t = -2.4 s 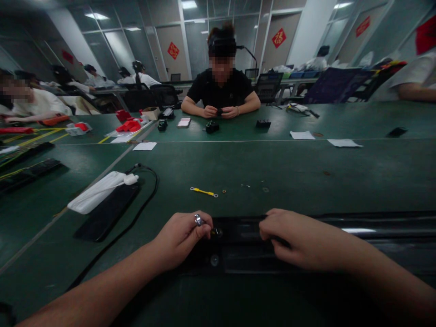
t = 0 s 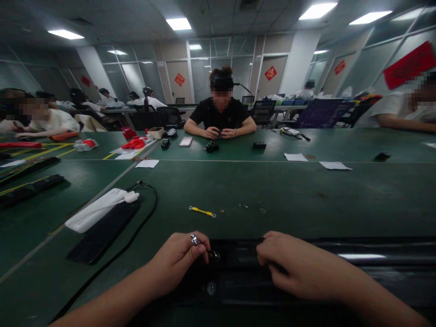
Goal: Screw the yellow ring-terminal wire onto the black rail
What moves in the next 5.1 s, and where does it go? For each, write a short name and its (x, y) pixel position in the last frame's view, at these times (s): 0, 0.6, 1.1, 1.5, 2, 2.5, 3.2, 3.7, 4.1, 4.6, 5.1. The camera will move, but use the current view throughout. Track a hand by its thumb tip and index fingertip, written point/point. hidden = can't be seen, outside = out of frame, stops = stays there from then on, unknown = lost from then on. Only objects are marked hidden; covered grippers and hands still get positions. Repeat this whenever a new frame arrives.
small silver socket wrench: (195, 240) (196, 243) (192, 240) (193, 244) (196, 250) (198, 248) (197, 246) (195, 245) (193, 243) stops
left hand: (204, 244)/(209, 254) (204, 248)/(209, 257) (202, 244)/(209, 253) (202, 248)/(209, 257) (203, 254)/(210, 260) (205, 253)/(210, 259) (204, 251)/(207, 259) (203, 251)/(209, 256) (201, 249)/(207, 254) stops

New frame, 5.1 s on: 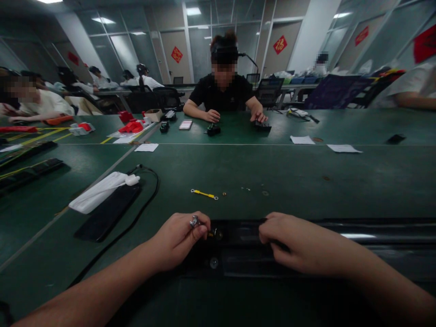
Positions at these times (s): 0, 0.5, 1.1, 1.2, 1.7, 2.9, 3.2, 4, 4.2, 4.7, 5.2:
right hand: (276, 248)/(273, 253) (275, 248)/(274, 254) (276, 249)/(273, 254) (276, 249)/(272, 254) (276, 249)/(273, 254) (269, 253)/(272, 256) (268, 253)/(271, 256) stops

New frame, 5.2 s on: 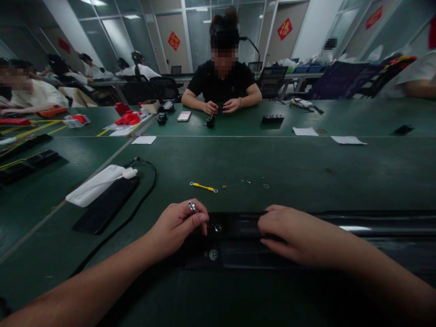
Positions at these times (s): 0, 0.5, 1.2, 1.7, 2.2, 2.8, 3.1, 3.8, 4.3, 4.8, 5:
small silver socket wrench: (193, 208) (195, 215) (197, 215) (198, 217) (196, 216) (197, 218) (199, 219) (199, 221) (199, 224) (201, 226) (200, 227)
left hand: (206, 214)/(207, 221) (209, 221)/(210, 224) (209, 222)/(211, 225) (208, 222)/(211, 228) (206, 221)/(210, 227) (207, 223)/(210, 229) (208, 224)/(211, 230) (208, 223)/(211, 230) (209, 226)/(212, 232) stops

